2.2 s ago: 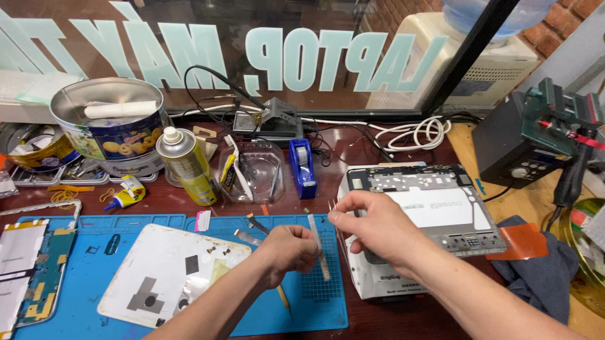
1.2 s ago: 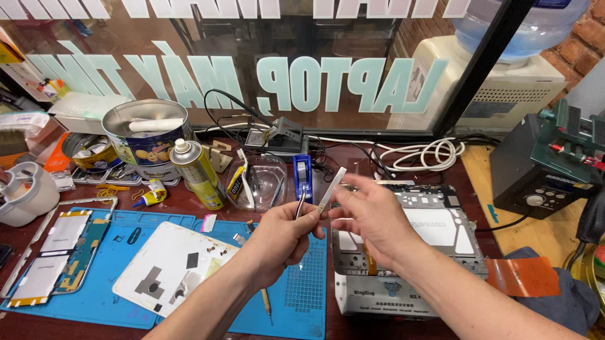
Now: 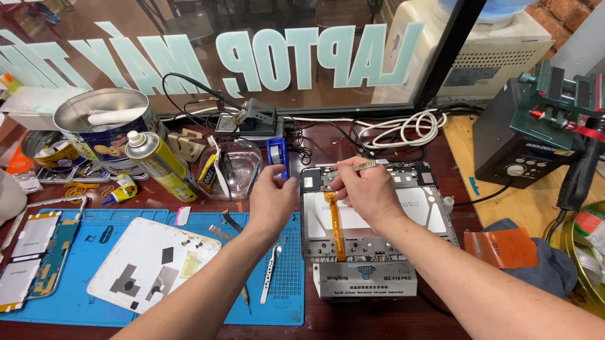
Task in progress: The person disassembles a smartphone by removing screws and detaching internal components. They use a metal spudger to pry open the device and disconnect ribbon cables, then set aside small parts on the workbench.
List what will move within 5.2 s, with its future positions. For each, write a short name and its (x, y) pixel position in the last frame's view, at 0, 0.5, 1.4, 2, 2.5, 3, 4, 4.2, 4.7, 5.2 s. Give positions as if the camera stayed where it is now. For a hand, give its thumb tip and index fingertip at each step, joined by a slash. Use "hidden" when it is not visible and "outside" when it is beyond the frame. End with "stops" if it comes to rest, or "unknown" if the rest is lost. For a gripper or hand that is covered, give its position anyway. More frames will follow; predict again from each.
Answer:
flat metal spudger: (359, 167) (353, 170) (353, 168) (354, 166) (351, 165) (346, 167) (341, 169) (340, 169) (347, 167) (348, 164)
left hand: (293, 183)/(281, 171) (318, 181)/(307, 164) (325, 190)/(312, 161) (324, 190)/(312, 162) (321, 186)/(305, 158) (324, 184)/(294, 168) (321, 193)/(298, 180) (321, 192)/(300, 180) (317, 189)/(300, 181) (318, 185)/(299, 188)
right hand: (340, 166)/(334, 174) (338, 169)/(331, 176) (340, 165)/(336, 167) (343, 165)/(341, 168) (341, 165)/(338, 167) (341, 165)/(342, 168) stops

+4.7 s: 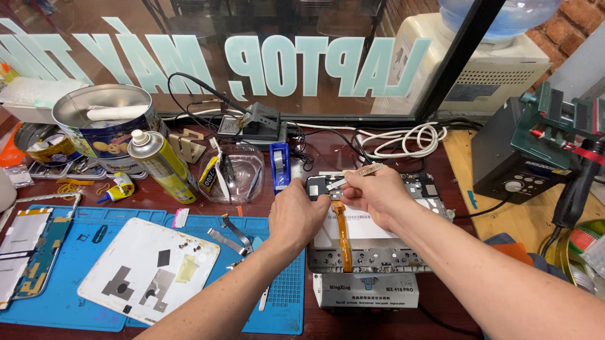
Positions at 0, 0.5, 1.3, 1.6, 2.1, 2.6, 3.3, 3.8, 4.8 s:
flat metal spudger: (353, 178) (355, 174) (390, 179) (396, 190) (425, 178) (439, 184) (436, 199) (446, 187) (410, 189)
black speaker module with long flex cable: (317, 187) (319, 185) (283, 144) (343, 162) (371, 178) (380, 183) (374, 190) (385, 204) (306, 204)
left hand: (323, 198)/(306, 190) (324, 194)/(304, 196) (285, 156)/(284, 161) (326, 169)/(327, 162) (345, 174)/(352, 179) (352, 175)/(361, 184) (357, 190)/(356, 186) (368, 200)/(370, 194) (295, 202)/(301, 200)
right hand: (347, 173)/(349, 177) (343, 175)/(348, 174) (382, 167)/(374, 159) (381, 152)/(370, 176) (400, 172)/(407, 182) (414, 177)/(414, 190) (418, 178)/(402, 178) (419, 182)/(411, 184) (397, 163)/(375, 176)

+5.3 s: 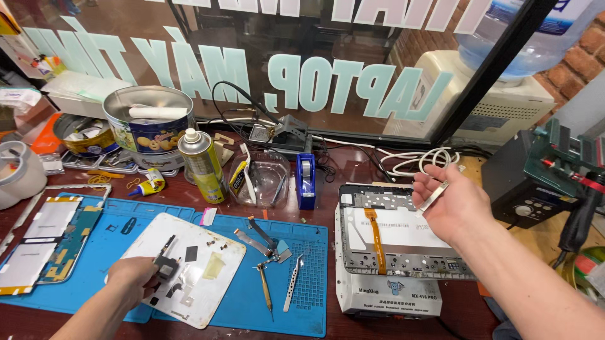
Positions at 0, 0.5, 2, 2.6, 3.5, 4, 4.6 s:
flat metal spudger: (433, 197) (458, 224) (507, 208) (477, 208) (505, 207) (501, 202) (495, 205)
black speaker module with long flex cable: (165, 266) (189, 260) stops
left hand: (157, 267)/(162, 265) (179, 229)/(171, 224) (460, 209)/(449, 192) (463, 208)/(451, 193) (460, 208)/(448, 192) (447, 208)/(447, 194) (451, 205)/(447, 189)
right hand: (453, 165)/(428, 170) (493, 204)/(456, 207) (508, 198)/(496, 198) (488, 204)/(481, 205) (500, 202)/(494, 201) (489, 196)/(480, 199) (479, 201)/(473, 201)

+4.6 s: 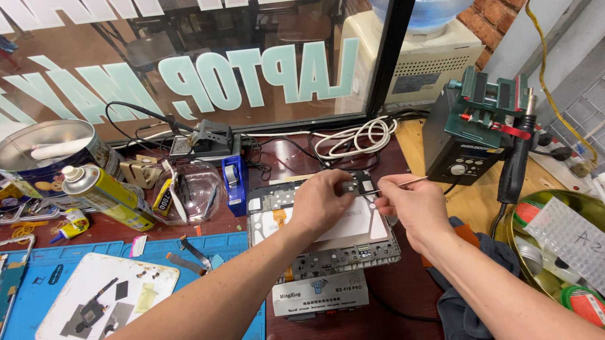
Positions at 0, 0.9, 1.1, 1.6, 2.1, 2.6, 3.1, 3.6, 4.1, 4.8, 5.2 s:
flat metal spudger: (397, 185) (403, 196) (397, 192) (381, 197) (372, 191) (374, 202) (377, 200) (374, 198) (374, 197) (373, 201) (368, 190)
opened tablet chassis with orange ribbon cable: (323, 227) (323, 227) (314, 223) (299, 232) stops
black speaker module with short side arm: (364, 183) (364, 183) (364, 183) (364, 183) (335, 189) stops
left hand: (350, 195)/(347, 178) (262, 197)/(258, 203) (257, 201)/(255, 202) (243, 203)/(219, 185) (331, 202)/(334, 178) (330, 204)/(330, 177) (331, 205)/(327, 179) (324, 185)/(326, 174) (315, 186)/(319, 179) (312, 174)/(315, 179) (325, 196)/(323, 177)
right hand: (380, 184)/(378, 185) (395, 186)/(391, 186) (389, 186)/(385, 185) (364, 192)/(362, 193) (357, 188)/(355, 193) (353, 197)/(350, 197) (357, 193)/(358, 196) (355, 193)/(351, 195) (356, 193)/(353, 196) (362, 195)/(357, 199) (359, 187)/(355, 192)

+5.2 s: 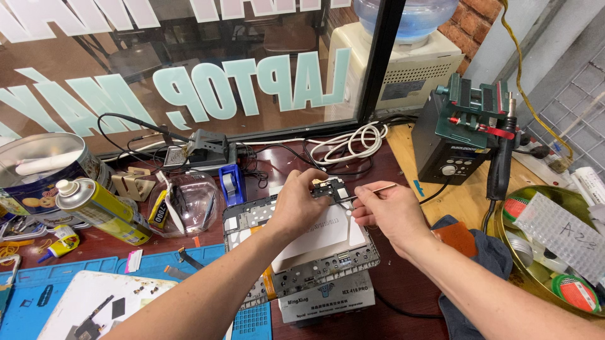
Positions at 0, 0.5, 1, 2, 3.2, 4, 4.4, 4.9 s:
flat metal spudger: (369, 193) (368, 203) (370, 204) (361, 211) (350, 208) (353, 208) (378, 190) (361, 176)
left hand: (326, 199)/(323, 181) (329, 202)/(328, 192) (329, 195)/(331, 194) (335, 205)/(331, 182) (337, 207)/(331, 180) (340, 205)/(327, 181) stops
right hand: (359, 190)/(356, 194) (363, 200)/(358, 199) (368, 199)/(365, 198) (375, 213)/(367, 208) (357, 213)/(372, 216) (356, 214)/(370, 221) (367, 202)/(373, 210) (344, 192)/(350, 195)

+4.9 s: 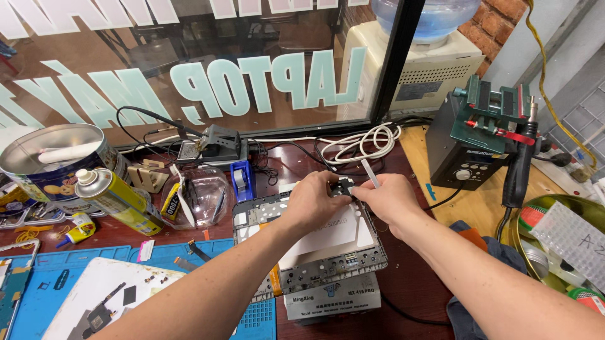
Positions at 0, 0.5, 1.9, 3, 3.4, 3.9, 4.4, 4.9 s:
flat metal spudger: (372, 177) (374, 180) (358, 187) (396, 179) (390, 178) (384, 175) (400, 170) (351, 179)
black speaker module with short side arm: (344, 188) (350, 191) (342, 191) (374, 176) (367, 178) (361, 184) (350, 181) (313, 200)
left hand: (348, 203)/(334, 180) (346, 210)/(335, 178) (342, 201)/(327, 173) (334, 197)/(337, 181) (348, 185)/(349, 176) (348, 188)/(345, 181) (333, 179)/(334, 170) (288, 215)/(292, 197)
right hand: (355, 191)/(360, 195) (366, 188)/(369, 193) (354, 197)/(361, 192) (388, 174)/(387, 184) (382, 177)/(380, 184) (374, 181)/(368, 187) (382, 185)/(369, 172) (331, 196)/(329, 191)

